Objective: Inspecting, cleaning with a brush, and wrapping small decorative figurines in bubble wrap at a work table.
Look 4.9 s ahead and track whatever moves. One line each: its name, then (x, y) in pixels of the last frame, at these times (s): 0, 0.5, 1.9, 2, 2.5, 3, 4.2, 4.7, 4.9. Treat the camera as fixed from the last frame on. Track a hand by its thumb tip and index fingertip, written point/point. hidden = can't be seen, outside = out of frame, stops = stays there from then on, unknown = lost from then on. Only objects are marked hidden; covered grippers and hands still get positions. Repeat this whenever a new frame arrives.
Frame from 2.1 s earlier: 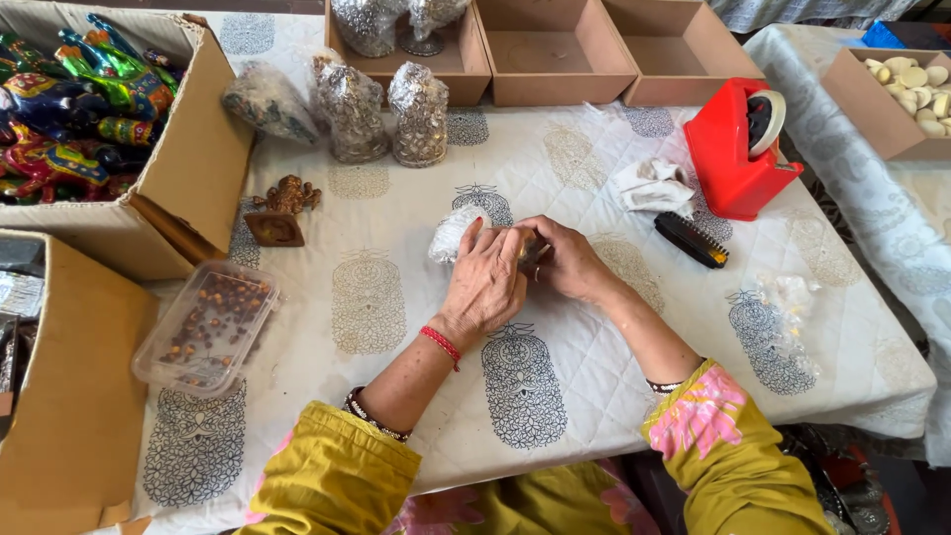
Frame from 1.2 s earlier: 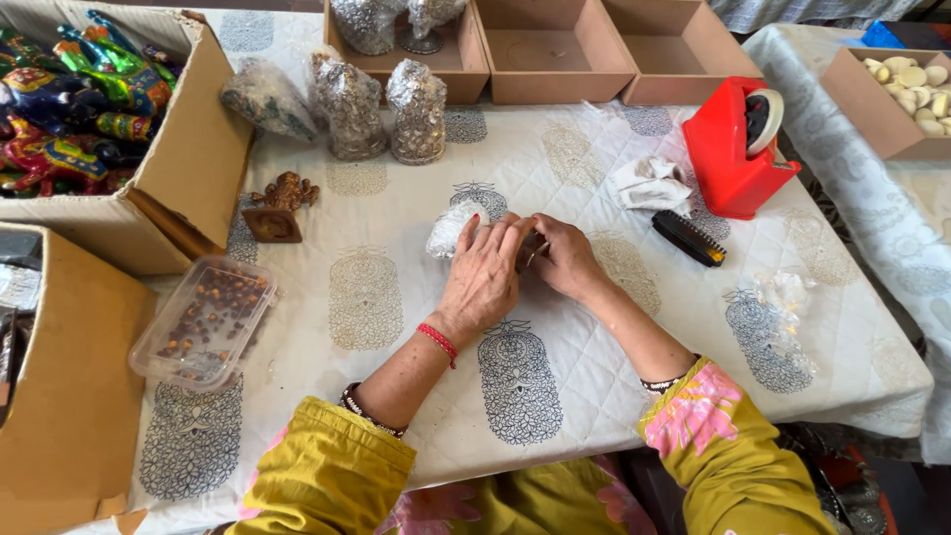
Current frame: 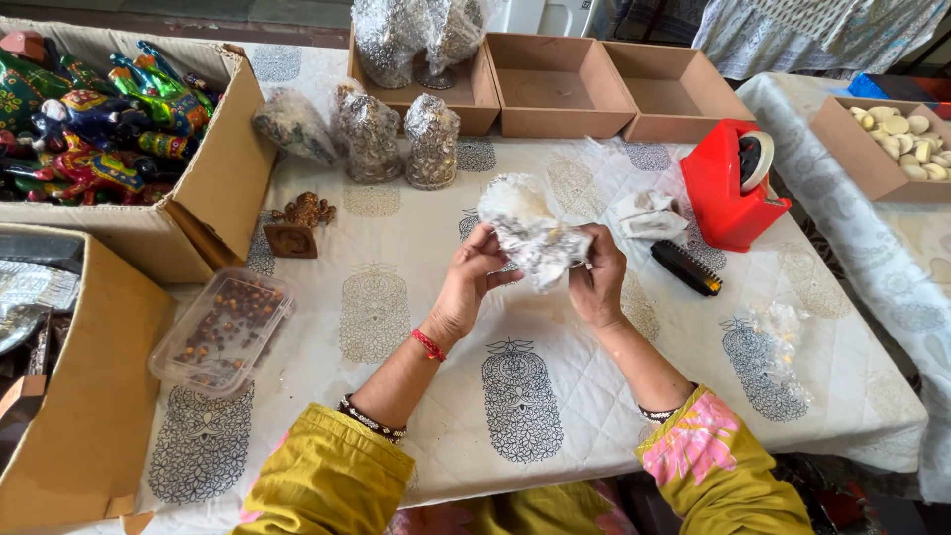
bubble-wrapped figurine: (532, 238) (528, 249) (495, 235) (493, 233) (491, 238) (487, 216) (480, 125) stops
left hand: (500, 260)/(511, 219) (546, 280)/(480, 198) (514, 271)/(464, 213) (514, 272)/(465, 211) (500, 293)/(465, 233) (502, 262)/(467, 216) (475, 175)/(498, 148) (448, 197)/(443, 178) (445, 190)/(444, 176)
right hand: (574, 252)/(571, 236) (530, 271)/(538, 228) (517, 264)/(534, 230) (520, 264)/(536, 229) (528, 263)/(531, 257) (515, 280)/(520, 263) stops

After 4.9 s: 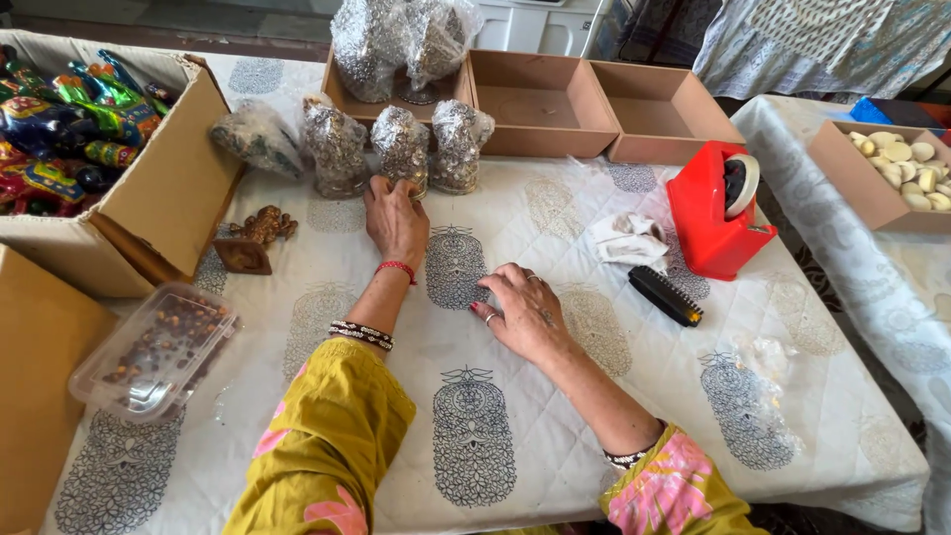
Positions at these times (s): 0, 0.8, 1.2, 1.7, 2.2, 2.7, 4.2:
left hand: (415, 205)/(414, 191) (421, 209)/(410, 185) (451, 299)/(447, 256) (466, 507)/(476, 440) outside outside outside
right hand: (478, 309)/(483, 284) (480, 302)/(484, 283) (577, 252)/(592, 240) (532, 278)/(543, 253) stops

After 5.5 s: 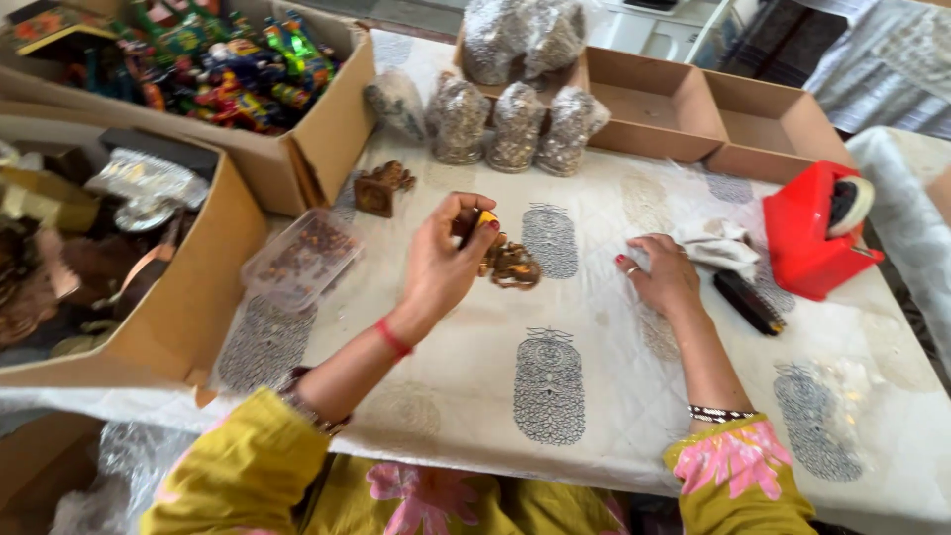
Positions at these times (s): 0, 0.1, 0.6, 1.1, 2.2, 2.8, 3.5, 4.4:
copper figurine with round base: (501, 256) (531, 253) (553, 267) (546, 276) (559, 274) (574, 270) stops
white cleaning cloth: (719, 247) (719, 247) (739, 246) (569, 244) (605, 234) (640, 228) (616, 225) (611, 236)
left hand: (493, 226)/(490, 209) (514, 227)/(510, 213) (527, 279)/(541, 231) (553, 307)/(545, 222) (554, 305)/(560, 225) stops
right hand: (620, 264)/(632, 244) (619, 262)/(632, 244) (692, 263)/(709, 242) (570, 274)/(564, 252) (583, 282)/(581, 253) (638, 270)/(622, 257) (611, 262)/(603, 250) (620, 274)/(612, 264)

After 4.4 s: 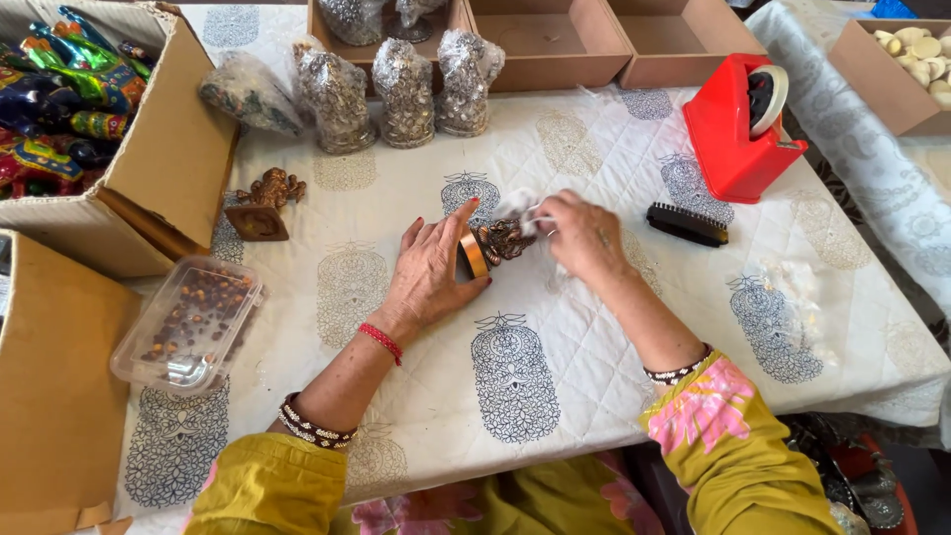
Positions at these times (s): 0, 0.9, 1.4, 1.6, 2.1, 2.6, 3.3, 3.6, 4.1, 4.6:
white cleaning cloth: (522, 211) (491, 227) (492, 216) (592, 164) (563, 195) stops
black hand brush: (687, 224) (687, 224) (687, 224) (687, 224) (692, 212) (615, 166) (547, 214) (509, 248) (517, 232) (541, 228)
left hand: (487, 285)/(473, 202) (483, 280)/(467, 199) (488, 287)/(469, 199) (487, 279)/(463, 195) (478, 271)/(442, 197) (478, 271)/(447, 199) (485, 284)/(463, 201) stops
right hand: (547, 230)/(536, 221) (520, 253)/(499, 242) (521, 244)/(504, 242) (608, 173)/(637, 130) (671, 226)/(697, 207) (634, 158)/(634, 169) (554, 229)/(560, 208) (522, 241)/(516, 226) (533, 245)/(524, 216) (564, 224)/(539, 214)

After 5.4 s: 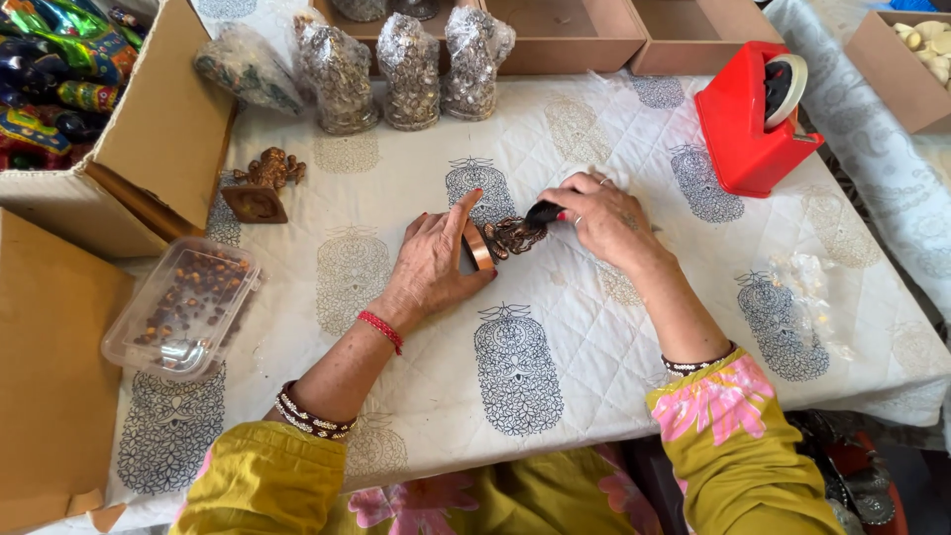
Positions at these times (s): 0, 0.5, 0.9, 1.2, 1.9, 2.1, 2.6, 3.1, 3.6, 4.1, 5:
black hand brush: (545, 213) (531, 218) (538, 218) (539, 220) (518, 260) (548, 236) (554, 225) (525, 234) (505, 240) (511, 231) (542, 215)
right hand: (569, 216)/(536, 205) (566, 216)/(530, 201) (569, 214)/(536, 201) (574, 222)/(532, 211) (537, 262)/(511, 250) (563, 242)/(537, 229) (573, 229)/(547, 215) (545, 234)/(523, 215) (534, 242)/(502, 227) (542, 231)/(508, 218) (554, 228)/(532, 208)

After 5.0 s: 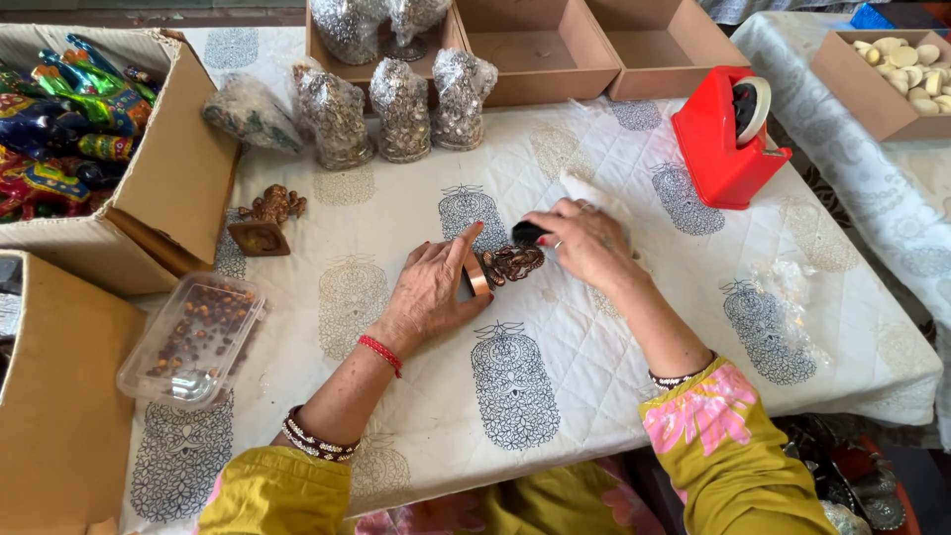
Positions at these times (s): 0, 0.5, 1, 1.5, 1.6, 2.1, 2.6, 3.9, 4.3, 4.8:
copper figurine with round base: (504, 267) (484, 263) (470, 266) (477, 255) (468, 274) (481, 254) (465, 267) (479, 261) (462, 262) (472, 244)
black hand brush: (529, 233) (509, 226) (500, 244) (486, 274) (499, 256) (536, 210) (500, 248) (518, 236) (497, 255) (491, 261)
left hand: (486, 300)/(476, 221) (454, 234)/(443, 264) (485, 286)/(452, 239) (483, 302)/(456, 255) (483, 304)/(457, 256) (465, 240)/(454, 265) (476, 280)/(441, 240) (483, 303)/(446, 241) (459, 267)/(434, 210) (467, 263)/(433, 216)
right hand: (544, 245)/(521, 226) (523, 227)/(516, 196) (504, 251)/(502, 223) (492, 283)/(486, 251) (496, 280)/(491, 249) (534, 221)/(540, 190) (497, 264)/(494, 231) (517, 250)/(518, 229) (501, 266)/(496, 235) (489, 272)/(496, 249)

